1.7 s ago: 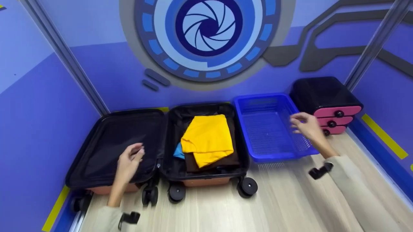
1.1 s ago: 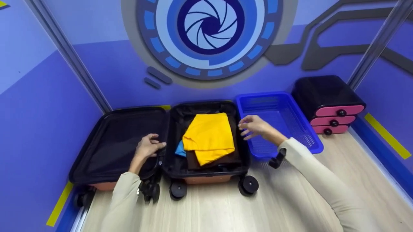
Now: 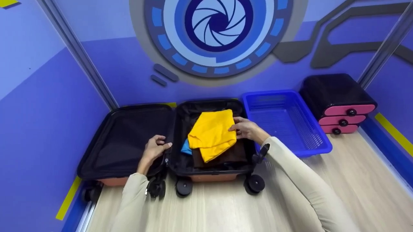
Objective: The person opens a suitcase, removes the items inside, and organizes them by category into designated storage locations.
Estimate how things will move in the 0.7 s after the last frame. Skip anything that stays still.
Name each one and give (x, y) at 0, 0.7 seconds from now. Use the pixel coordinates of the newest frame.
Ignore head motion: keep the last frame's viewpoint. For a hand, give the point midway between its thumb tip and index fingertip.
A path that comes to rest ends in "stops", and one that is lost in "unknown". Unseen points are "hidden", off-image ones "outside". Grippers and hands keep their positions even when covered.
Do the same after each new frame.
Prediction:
yellow folded garment: (213, 133) (234, 123)
right hand: (231, 127) (246, 112)

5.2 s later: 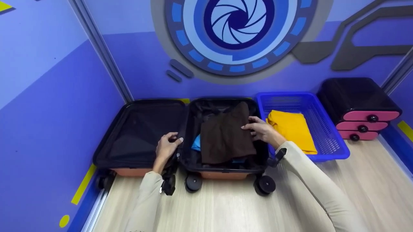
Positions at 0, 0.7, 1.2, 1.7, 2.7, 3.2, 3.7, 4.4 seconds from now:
brown folded garment: (227, 135) (229, 132) (260, 122) (315, 126) stops
right hand: (246, 126) (246, 119) (274, 106) (318, 124) (311, 131) (307, 128) (277, 121) (244, 124)

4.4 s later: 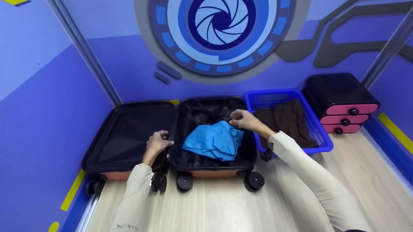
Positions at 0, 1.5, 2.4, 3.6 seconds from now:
light blue garment: (214, 140) (211, 142) (219, 130) (278, 125)
right hand: (232, 122) (224, 133) (236, 122) (301, 126)

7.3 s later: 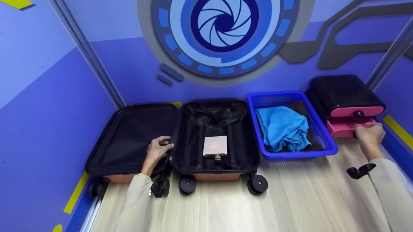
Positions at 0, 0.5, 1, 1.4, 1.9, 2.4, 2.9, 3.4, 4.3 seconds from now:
pale pink square makeup palette: (216, 146) (216, 146) (216, 146) (216, 146) (216, 146) (216, 146) (214, 146) (217, 147) (224, 138)
right hand: (358, 128) (319, 117) (273, 114) (248, 128) (231, 137) (223, 138) (220, 144) (222, 144) (231, 132)

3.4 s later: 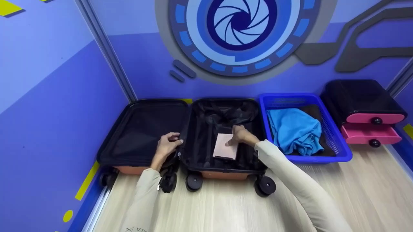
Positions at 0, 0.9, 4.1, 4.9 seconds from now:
pale pink square makeup palette: (226, 146) (234, 138) (357, 130) (357, 130)
right hand: (232, 143) (241, 132) (357, 123) (231, 147)

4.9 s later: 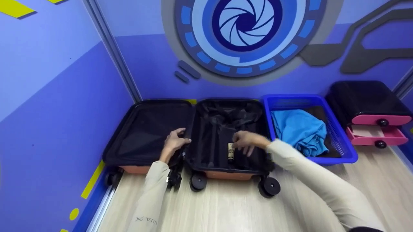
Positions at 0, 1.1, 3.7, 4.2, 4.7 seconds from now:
beige cosmetic tube with black cap: (231, 152) (251, 130) hidden hidden hidden
left hand: (190, 136) (190, 137) (137, 148) (112, 162) (116, 160)
right hand: (235, 147) (252, 135) unknown

